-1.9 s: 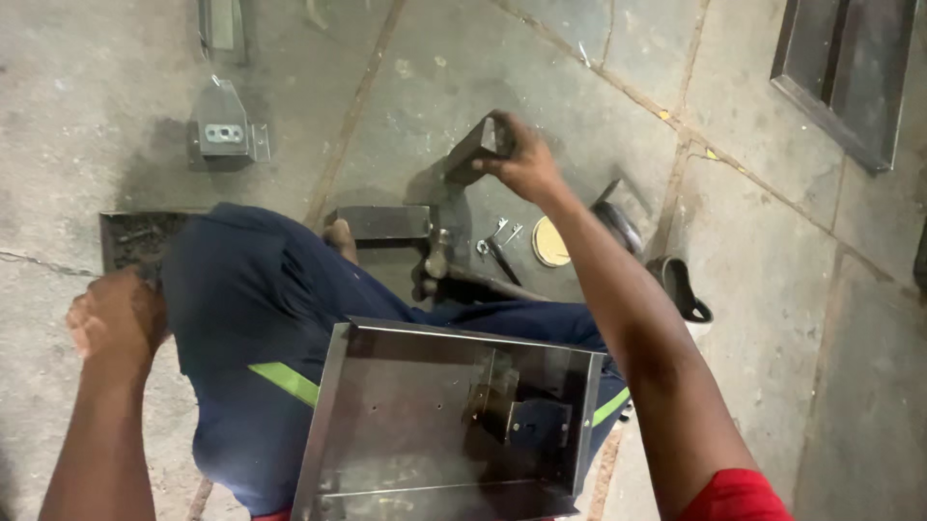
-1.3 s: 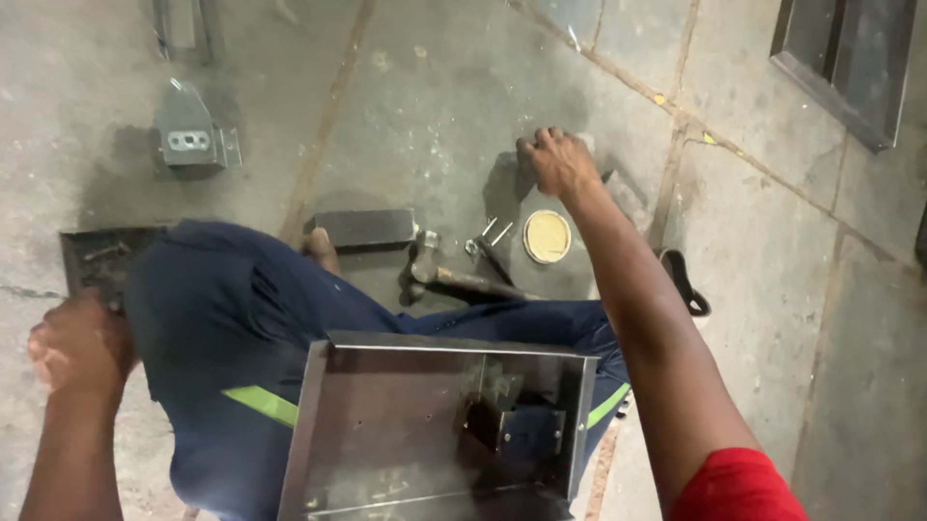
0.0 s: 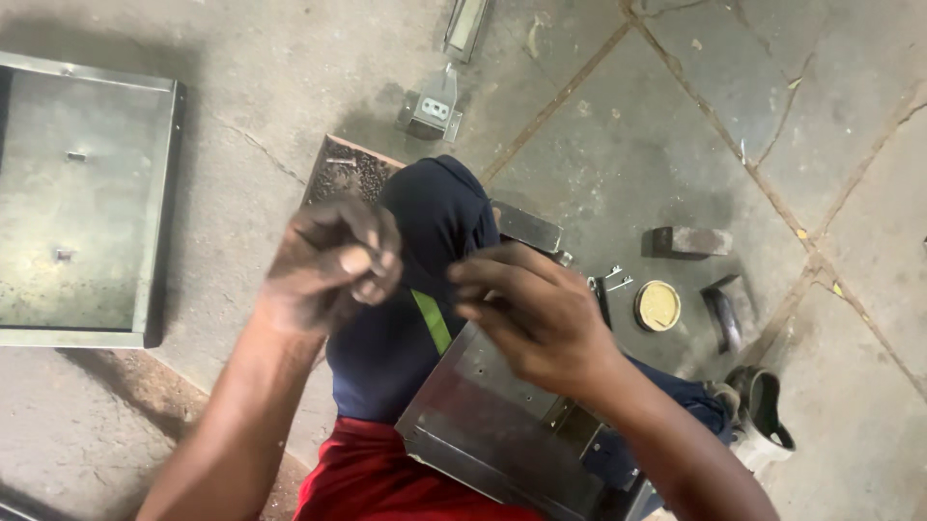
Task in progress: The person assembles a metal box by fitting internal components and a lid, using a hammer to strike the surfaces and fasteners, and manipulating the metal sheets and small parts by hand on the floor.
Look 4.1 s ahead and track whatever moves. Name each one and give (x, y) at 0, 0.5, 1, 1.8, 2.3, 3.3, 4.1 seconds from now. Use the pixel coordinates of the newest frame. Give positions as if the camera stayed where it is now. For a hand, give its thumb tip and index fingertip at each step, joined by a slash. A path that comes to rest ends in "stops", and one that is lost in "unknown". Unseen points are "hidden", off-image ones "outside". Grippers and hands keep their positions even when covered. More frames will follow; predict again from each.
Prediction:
sheet metal box with lock: (521, 427) (521, 427) (521, 427) (504, 355) (506, 352) (530, 354) (633, 365)
left hand: (360, 258)/(365, 254) (412, 277)/(412, 261) (461, 349)/(464, 328) (600, 404)/(604, 382) (605, 394)/(604, 384) (594, 398)/(600, 383) (645, 432)/(654, 427)
right hand: (465, 309)/(461, 275) (427, 284)/(427, 267) (696, 371)/(701, 358) (610, 439)/(620, 424) (589, 427)/(592, 414) (593, 424)/(605, 413) (653, 433)/(682, 424)

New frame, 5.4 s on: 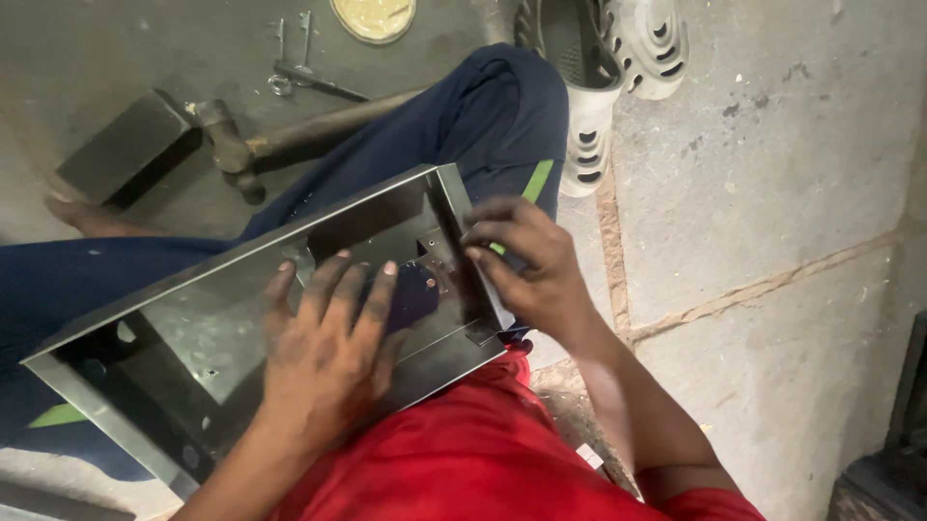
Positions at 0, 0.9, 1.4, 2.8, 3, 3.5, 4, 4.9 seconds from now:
sheet metal box with lock: (272, 330) (276, 331) (275, 330) (289, 338) (291, 347) (309, 355) (310, 350) (322, 353)
left hand: (400, 336)/(388, 266) (401, 337)/(386, 268) (400, 337)/(388, 269) (393, 380)/(395, 308) (400, 384)/(398, 310) (450, 387)/(464, 322) (457, 382)/(443, 343) (480, 373)/(469, 341)
right hand: (473, 257)/(469, 238) (442, 250)/(445, 231) (457, 256)/(480, 207) (496, 249)/(459, 245) (497, 252)/(451, 243) (487, 255)/(440, 266) (491, 257)/(441, 280) (526, 318)/(478, 288)

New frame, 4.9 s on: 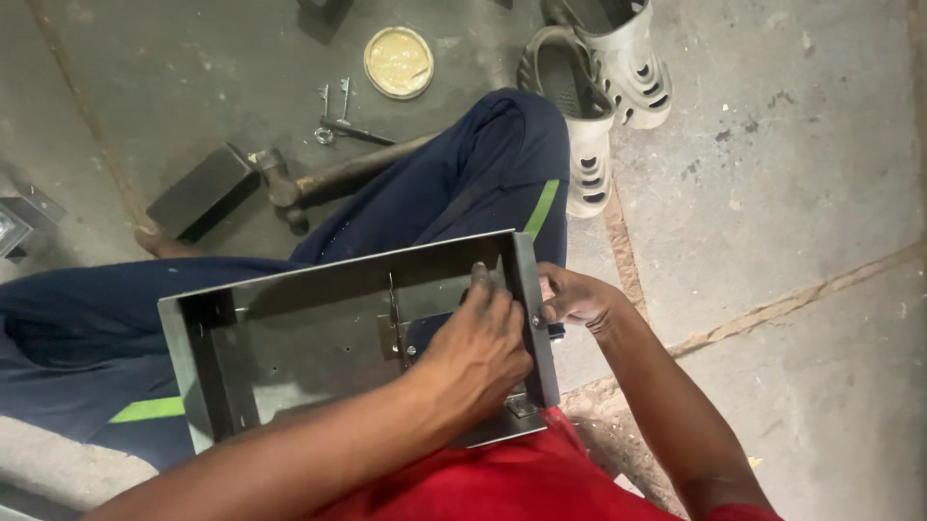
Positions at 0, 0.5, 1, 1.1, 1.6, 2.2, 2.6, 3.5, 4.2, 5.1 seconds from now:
sheet metal box with lock: (362, 347) (380, 362) (401, 344) (401, 347) (384, 362) (384, 353) (373, 352) (363, 365) (352, 381) (347, 398)
worn gray steel block: (327, 12) (327, 12) outside outside (80, 138) (88, 191) stops
long dark steel block: (203, 194) (203, 194) (203, 194) (203, 194) (203, 194) (223, 173) (103, 146) (543, 455) hidden hidden
left hand: (507, 363)/(496, 336) (394, 136)/(382, 90) (346, 12)/outside (317, 23)/outside (126, 171)/(81, 159) (236, 196)/(206, 158) (167, 162)/(109, 96) (461, 454)/(424, 378) (503, 400)/(542, 321) (513, 386)/(507, 321)
right hand: (550, 315)/(504, 295) (561, 323)/(512, 298) (562, 323)/(512, 300) (566, 322)/(513, 296) (569, 318)/(516, 287) (572, 306)/(516, 284) (552, 305)/(508, 276) (549, 334)/(506, 305) (503, 325)/(484, 293) (500, 335)/(470, 286)

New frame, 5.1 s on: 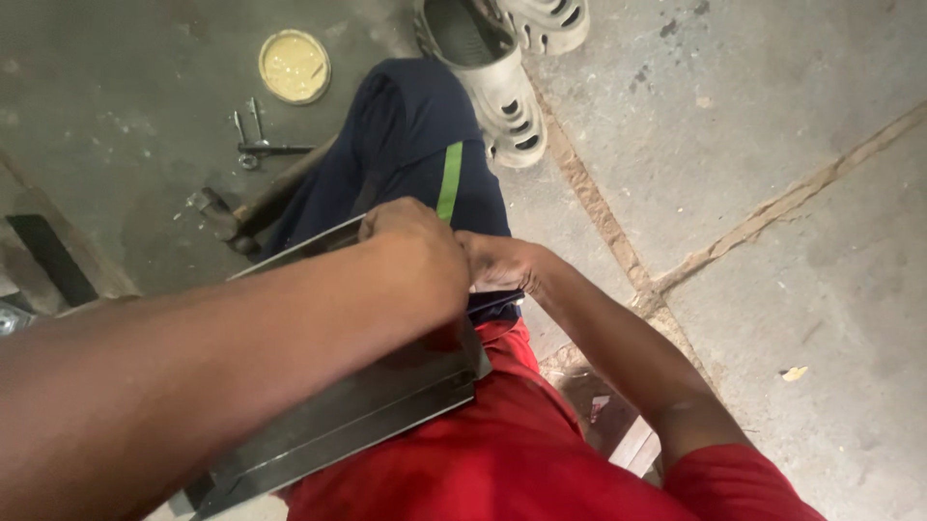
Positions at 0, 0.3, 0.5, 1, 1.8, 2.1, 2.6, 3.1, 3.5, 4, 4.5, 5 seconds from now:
sheet metal box with lock: (319, 391) (314, 390) (296, 360) (286, 342) (289, 333) (259, 344) (264, 353) (305, 344) (263, 371) (270, 389) (254, 412) outside
long dark steel block: hidden hidden (466, 353) (451, 333) (448, 294) (477, 285) (471, 293) (473, 292) (485, 332) (485, 345) (506, 365) hidden
left hand: (434, 335)/(425, 276) (453, 348)/(432, 280) (471, 351)/(434, 279) (489, 383)/(432, 274) (469, 325)/(447, 254) (488, 311)/(463, 250) (440, 372)/(429, 253) (371, 241)/(359, 209) (345, 315)/(325, 260) (374, 333)/(338, 261) (339, 421)/(317, 334) (82, 340)/outside
right hand: (456, 298)/(420, 259) (466, 295)/(426, 264) (472, 293)/(440, 261) (473, 284)/(454, 268) (471, 269)/(449, 264) (505, 238)/(490, 223) (467, 252)/(449, 296) (465, 259)/(450, 306) (469, 309)/(463, 311) (468, 326)/(455, 353) (468, 352)/(476, 332) (307, 120)/(283, 80)

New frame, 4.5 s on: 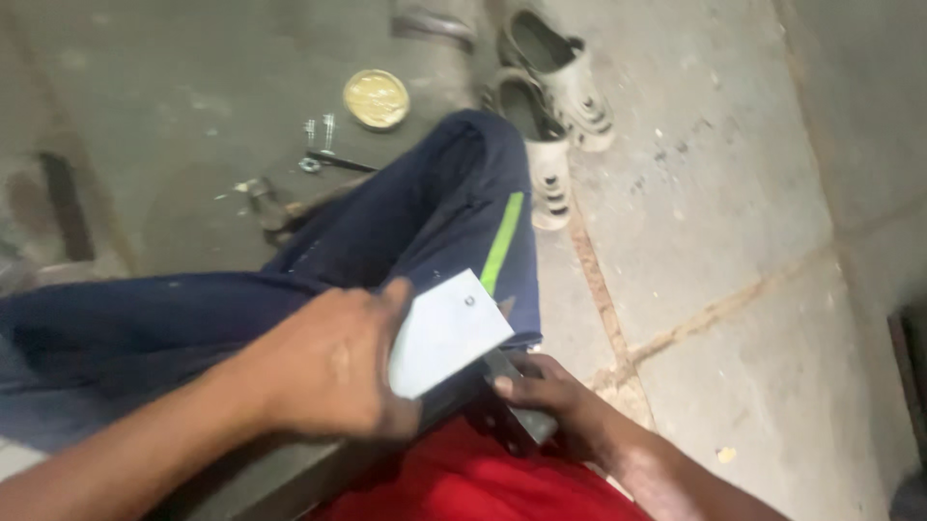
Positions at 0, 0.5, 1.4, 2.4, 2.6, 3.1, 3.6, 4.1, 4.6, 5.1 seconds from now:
sheet metal box with lock: (297, 405) (86, 224) (70, 121) (28, 111) (37, 110) (31, 106) (35, 110) (31, 111) (16, 107) (20, 103)
wooden-handled hammer: (297, 210) (297, 210) (297, 210) (297, 210) (279, 201) (306, 173) (247, 65) (173, 55) (146, 30) outside
left hand: (414, 406)/(389, 332) (222, 287)/(175, 131) (201, 140)/(191, 96) (197, 147)/(188, 112) stops
right hand: (498, 377)/(488, 370) (393, 161)/(377, 127) (256, 116)/(241, 92) (306, 138)/(291, 99) (328, 214)/(291, 178) (310, 207)/(294, 184) (314, 144)/(316, 96) (243, 99)/(259, 68) (219, 71)/(244, 67) (212, 24)/(227, 19)

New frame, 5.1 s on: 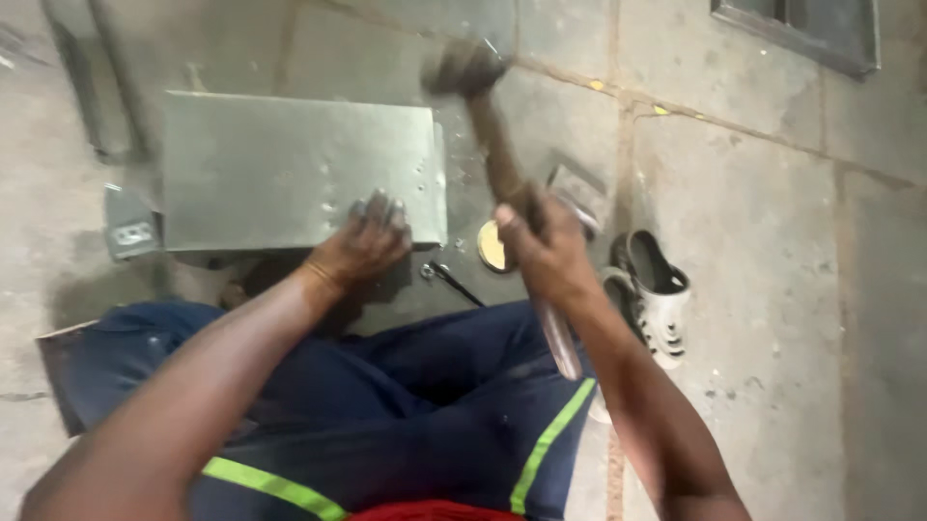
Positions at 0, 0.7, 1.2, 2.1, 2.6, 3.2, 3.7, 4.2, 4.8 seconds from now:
sheet metal box with lock: (300, 172) (300, 186) (299, 186) (298, 188) (300, 188) (297, 188) (294, 192) (296, 187) (296, 198)
wooden-handled hammer: (501, 166) (553, 153) (512, 192) (607, 143) (685, 150) (526, 190) (476, 210) (468, 226) (459, 215)
right hand: (505, 217)/(507, 211) (511, 231)/(510, 205) (517, 254)/(518, 237) (578, 244)/(572, 217) (616, 234)/(604, 198) (500, 246)/(510, 219) (472, 248)/(484, 235) (483, 243)/(495, 230) (467, 244)/(475, 227)

